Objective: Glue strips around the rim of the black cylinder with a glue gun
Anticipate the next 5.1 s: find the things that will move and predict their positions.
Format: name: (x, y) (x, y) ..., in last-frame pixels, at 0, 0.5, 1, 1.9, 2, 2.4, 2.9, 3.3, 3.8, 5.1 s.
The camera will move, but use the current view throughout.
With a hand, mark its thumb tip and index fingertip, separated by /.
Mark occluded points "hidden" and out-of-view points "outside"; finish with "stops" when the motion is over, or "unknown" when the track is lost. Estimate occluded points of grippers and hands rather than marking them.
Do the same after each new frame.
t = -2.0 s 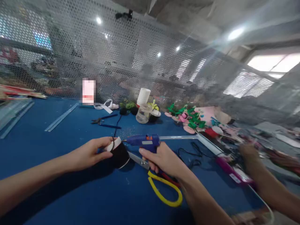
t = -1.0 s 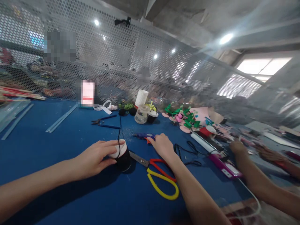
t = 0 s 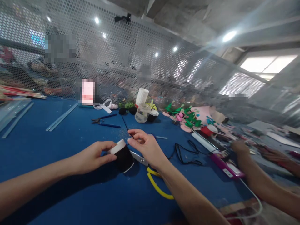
blue hot glue gun: (151, 137) (151, 137) (151, 137) (151, 137) (151, 137) (151, 137) (151, 137) (151, 137) (151, 137) (149, 130)
right hand: (129, 139)/(133, 144) (129, 141)/(132, 145) (127, 141)/(128, 147) (127, 142)/(126, 146) (126, 143)/(125, 147) (125, 145)/(124, 146) (126, 143)/(126, 146) (124, 144)/(124, 146) (123, 146)/(123, 148) (145, 137)/(148, 141)

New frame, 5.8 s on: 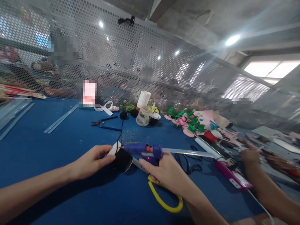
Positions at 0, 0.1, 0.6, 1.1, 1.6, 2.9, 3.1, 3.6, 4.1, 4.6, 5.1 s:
blue hot glue gun: (146, 152) (145, 155) (145, 154) (148, 153) (149, 151) (151, 150) (151, 147) (151, 147) (147, 156) (151, 146) (153, 134)
right hand: (140, 159)/(145, 168) (140, 162)/(142, 168) (141, 161)/(141, 167) (142, 162)/(144, 167) (143, 160)/(148, 166) (144, 158)/(151, 168) (144, 157)/(152, 167) (144, 156)/(151, 166) (141, 166)/(147, 172) (144, 155)/(151, 167) (149, 139)/(151, 143)

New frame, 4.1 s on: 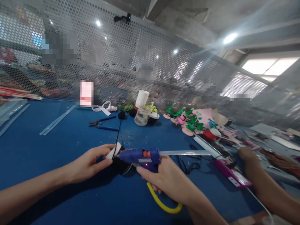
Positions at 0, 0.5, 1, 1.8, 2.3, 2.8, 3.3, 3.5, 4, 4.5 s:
blue hot glue gun: (144, 157) (147, 147) (150, 134) (151, 142) stops
left hand: (114, 160)/(117, 162) (113, 160)/(117, 161) (113, 159)/(115, 163) (113, 163)/(116, 164) (114, 161)/(122, 155) (115, 164)/(119, 166) (113, 166)/(117, 169) (116, 167)/(117, 167) (118, 162)/(116, 164) (118, 163)/(118, 163)
right hand: (138, 167)/(144, 173) (141, 156)/(148, 168) (146, 140)/(149, 143) (110, 137)/(109, 145) (125, 138)/(125, 143) (125, 140)/(129, 145) (126, 141)/(127, 149) (127, 142)/(127, 148) (119, 149)/(120, 152) (120, 147)/(121, 151)

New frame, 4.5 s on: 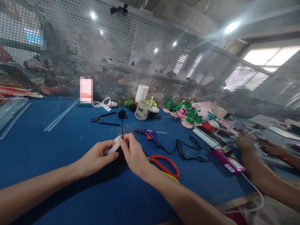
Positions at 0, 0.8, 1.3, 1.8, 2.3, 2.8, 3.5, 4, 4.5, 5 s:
blue hot glue gun: (150, 134) (150, 134) (148, 133) (146, 132) (151, 123) (151, 135) (144, 143) (144, 145) (145, 143) (146, 140)
ball of black yarn: (122, 114) (119, 114) (119, 107) (125, 108) stops
left hand: (121, 153)/(120, 154) (118, 151)/(117, 156) stops
right hand: (122, 139)/(123, 143) (112, 116)/(111, 115) (114, 107)/(114, 106) (151, 136)/(150, 138) (149, 133)/(150, 133) (145, 147)/(147, 152) (139, 153)/(148, 160) (140, 154)/(145, 160) (141, 151)/(146, 158) (141, 151)/(150, 160)

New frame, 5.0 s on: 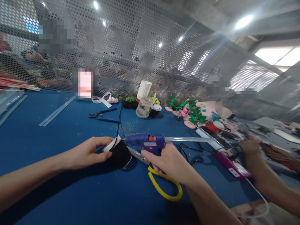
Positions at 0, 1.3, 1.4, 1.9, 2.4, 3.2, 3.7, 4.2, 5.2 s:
blue hot glue gun: (149, 142) (148, 140) (150, 140) (150, 140) (149, 140) (150, 130) hidden hidden hidden
left hand: (114, 153)/(119, 152) (112, 155)/(115, 158) (112, 155)/(116, 158) (112, 155)/(116, 157) (112, 154)/(117, 157) (111, 152)/(111, 155) (110, 155)/(109, 158) (111, 154)/(112, 155) (112, 154)/(113, 156)
right hand: (141, 152)/(151, 162) (143, 149)/(150, 162) (143, 151)/(150, 162) (142, 150)/(150, 163) (143, 150)/(150, 162) (148, 131)/(152, 138) (127, 125)/(126, 134) (125, 129)/(126, 133) (129, 131)/(132, 138)

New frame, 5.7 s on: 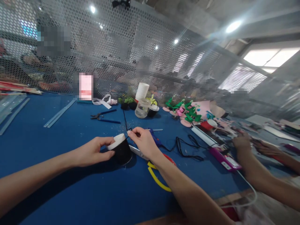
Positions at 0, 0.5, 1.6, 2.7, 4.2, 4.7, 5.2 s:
black cylinder with white rim: (120, 150) (120, 150) (119, 152) (118, 152) (124, 159) (124, 152) hidden
blue hot glue gun: (153, 136) (153, 136) (153, 136) (153, 136) (153, 136) (147, 131) (156, 129)
right hand: (128, 131)/(131, 138) (125, 133)/(127, 140) (125, 136)/(124, 138) (119, 139)/(120, 143) (133, 108)/(133, 114) (150, 136)/(149, 132) (146, 138)/(144, 142)

